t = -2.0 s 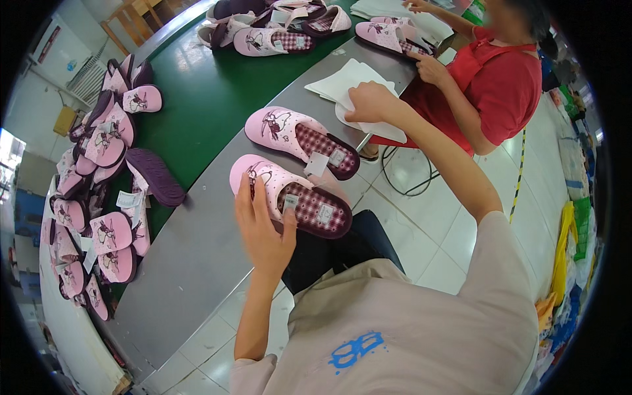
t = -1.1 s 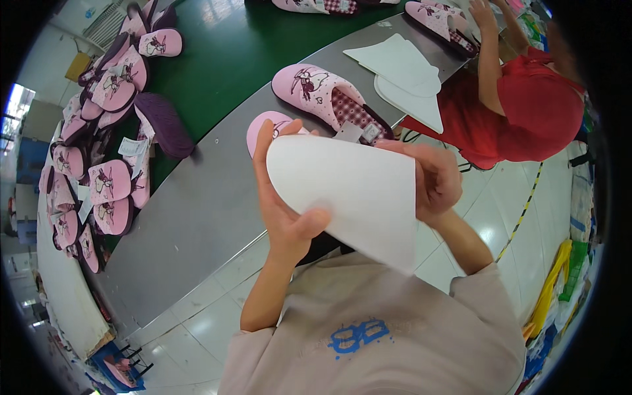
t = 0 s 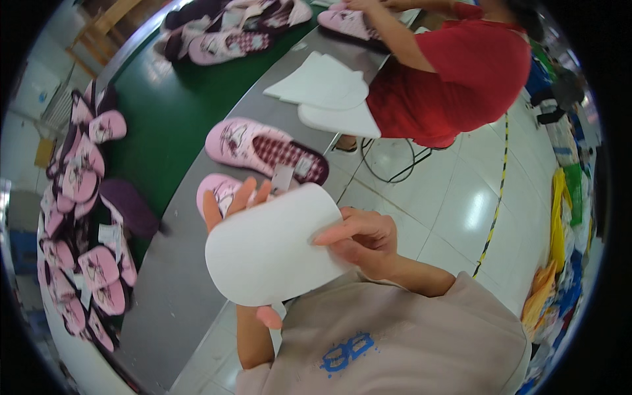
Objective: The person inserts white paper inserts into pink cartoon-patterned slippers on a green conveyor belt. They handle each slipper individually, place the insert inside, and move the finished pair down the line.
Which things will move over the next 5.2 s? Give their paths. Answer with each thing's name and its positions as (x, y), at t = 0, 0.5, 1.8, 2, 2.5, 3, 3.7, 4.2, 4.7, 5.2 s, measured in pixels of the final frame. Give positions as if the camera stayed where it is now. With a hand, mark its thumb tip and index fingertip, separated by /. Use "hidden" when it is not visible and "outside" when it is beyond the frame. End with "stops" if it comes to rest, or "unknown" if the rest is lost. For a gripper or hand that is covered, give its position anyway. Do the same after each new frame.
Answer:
pink cartoon slipper: (267, 152) (267, 152) (256, 146) (256, 147) (249, 146) (242, 149) (258, 147) (251, 151) (253, 204) (256, 226)
white paper insert: (276, 245) (302, 227) (267, 134) (266, 134) (254, 134) (245, 137) (247, 143) (258, 161) hidden hidden
left hand: (269, 297)/(211, 191) (267, 240)/(234, 175) (243, 116)/(253, 120) (242, 116)/(252, 119) (233, 116)/(243, 120) (227, 120)/(236, 124) (219, 123)/(230, 124) (191, 125)/(196, 134) (206, 248)/(213, 173) (214, 262)/(212, 202)
right hand: (333, 247)/(316, 240) (326, 262)/(309, 220) (268, 151)/(272, 135) (265, 148)/(267, 134) (256, 148)/(259, 137) (248, 150)/(248, 138) (251, 171)/(257, 159) (254, 185)/(246, 170) (266, 264)/(239, 227) (258, 278)/(242, 254)

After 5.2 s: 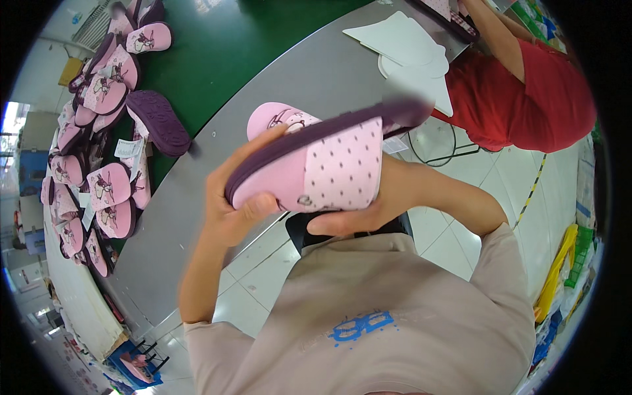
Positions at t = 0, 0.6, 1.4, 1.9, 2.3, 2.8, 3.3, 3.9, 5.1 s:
pink cartoon slipper: (326, 163) (320, 136) (330, 161) (334, 179) (338, 179) (325, 67) (332, 78) (324, 68) outside
pink cartoon slipper: (281, 119) (281, 119) (281, 119) (281, 119) (281, 119) (281, 119) (281, 119) (281, 119) (307, 62)
left hand: (269, 195)/(273, 123) (242, 145)/(264, 114) (242, 154)/(281, 123) (265, 200)/(293, 145) (270, 225)/(301, 143) (261, 48)/(286, 48) (273, 50)/(295, 58) (281, 106)/(252, 64) (269, 203)/(259, 176)
right hand: (311, 225)/(298, 191) (349, 149)/(345, 152) (364, 179)/(340, 171) (335, 217)/(305, 195) (338, 231)/(291, 202) (323, 72)/(310, 64) (338, 106)/(333, 75) (353, 112)/(343, 77) (342, 44)/(333, 26)

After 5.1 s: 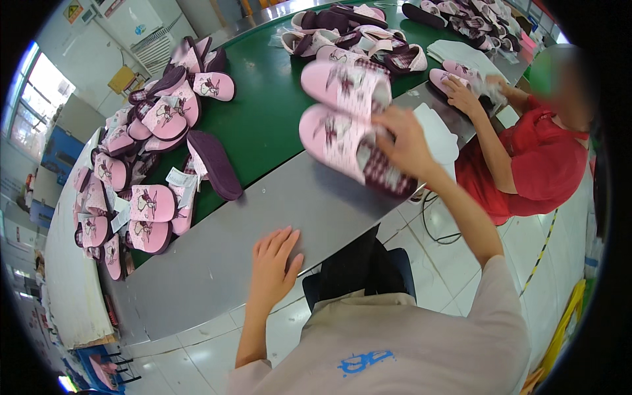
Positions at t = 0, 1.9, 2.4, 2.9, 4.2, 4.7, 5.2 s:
left hand: (299, 257)/(295, 233) (280, 253)/(281, 246) (281, 253)/(282, 245) (281, 253)/(282, 246) (284, 253)/(283, 245) (282, 254)/(282, 246) outside

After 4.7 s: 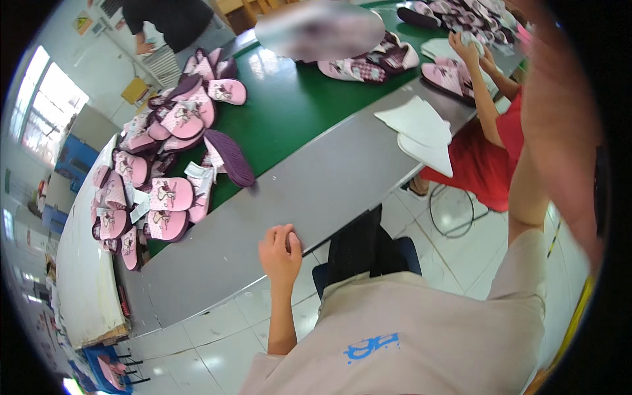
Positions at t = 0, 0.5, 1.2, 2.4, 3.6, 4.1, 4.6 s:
pink cartoon slipper: (229, 158) (229, 158) (229, 158) (229, 158) (314, 142) (248, 184) (257, 204)
pink cartoon slipper: (201, 194) (201, 194) (201, 194) hidden (345, 163) (329, 183) (327, 174)
left hand: (292, 236)/(292, 228) (249, 350)/(177, 245) (166, 335)/(77, 229) (214, 150)/(207, 138) (277, 136)/(291, 129) (259, 170)/(284, 158) (273, 188)/(288, 169)

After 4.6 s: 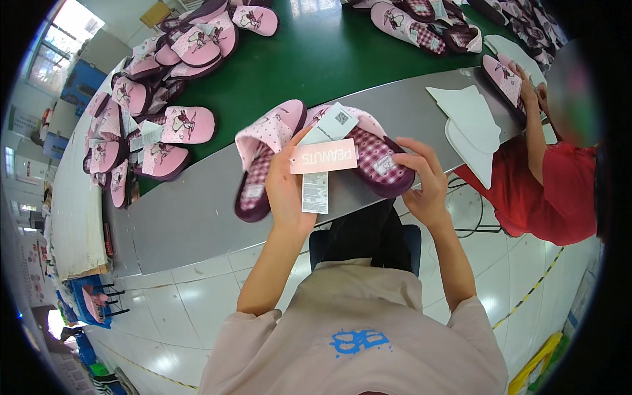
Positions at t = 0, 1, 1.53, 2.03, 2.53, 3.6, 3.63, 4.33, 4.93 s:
pink cartoon slipper: (265, 158) (305, 158) (306, 160) (325, 160) (290, 153) (290, 153) (290, 153) (290, 153) (321, 178)
pink cartoon slipper: (363, 148) (370, 129) stops
white paper insert: (467, 116) (467, 116) (477, 109) (499, 92) (415, 149) (359, 203) (356, 205) (329, 238) (363, 201)
left hand: (287, 146)/(311, 125) (326, 218)/(327, 197) (355, 209)/(355, 201) (386, 203)/(381, 203) (381, 199)/(374, 165) (315, 198)/(304, 169) (317, 209)/(304, 167) (302, 223)/(275, 179) (312, 161)/(318, 134)
right hand: (395, 174)/(395, 158) (444, 126)/(440, 103) (429, 90)/(439, 88) (456, 58)/(471, 71) (491, 99)/(465, 110) (386, 219)/(375, 210) (388, 214)/(372, 210) (367, 261)/(370, 232) (379, 215)/(383, 199)

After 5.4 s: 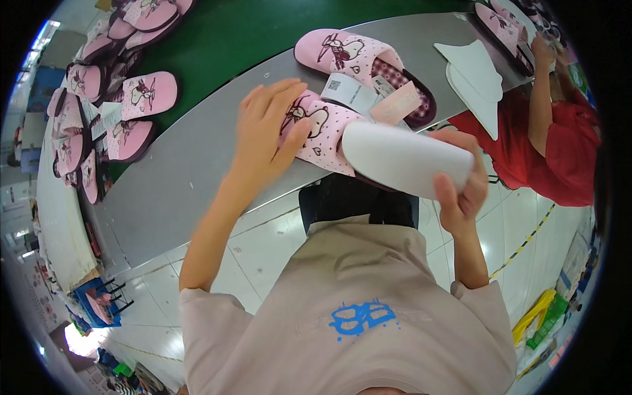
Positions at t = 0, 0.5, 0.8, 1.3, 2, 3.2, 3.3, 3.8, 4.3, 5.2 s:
pink cartoon slipper: (321, 133) (300, 124) (300, 124) (300, 124) (322, 130) (338, 121) (341, 132) (352, 159) (354, 149) (344, 120)
white paper insert: (407, 160) (402, 157) (424, 182) (408, 180) (357, 135) (369, 129) (369, 146) hidden hidden hidden
left hand: (308, 125)/(306, 97) (360, 167)/(358, 129) (358, 193)/(352, 87) (376, 199)/(333, 87) (321, 165)/(321, 91) (254, 64)/(265, 74) (269, 83)/(274, 87) (312, 178)/(327, 128) (323, 165)/(336, 117) (295, 80)/(290, 73)
right hand: (427, 178)/(425, 156) (432, 175)/(432, 129) (411, 193)/(426, 171) (433, 200)/(426, 155) (349, 152)/(361, 135) (353, 159)/(343, 148) (355, 167)/(344, 154) (334, 220)/(309, 177) (333, 194)/(313, 176) (446, 119)/(447, 105)

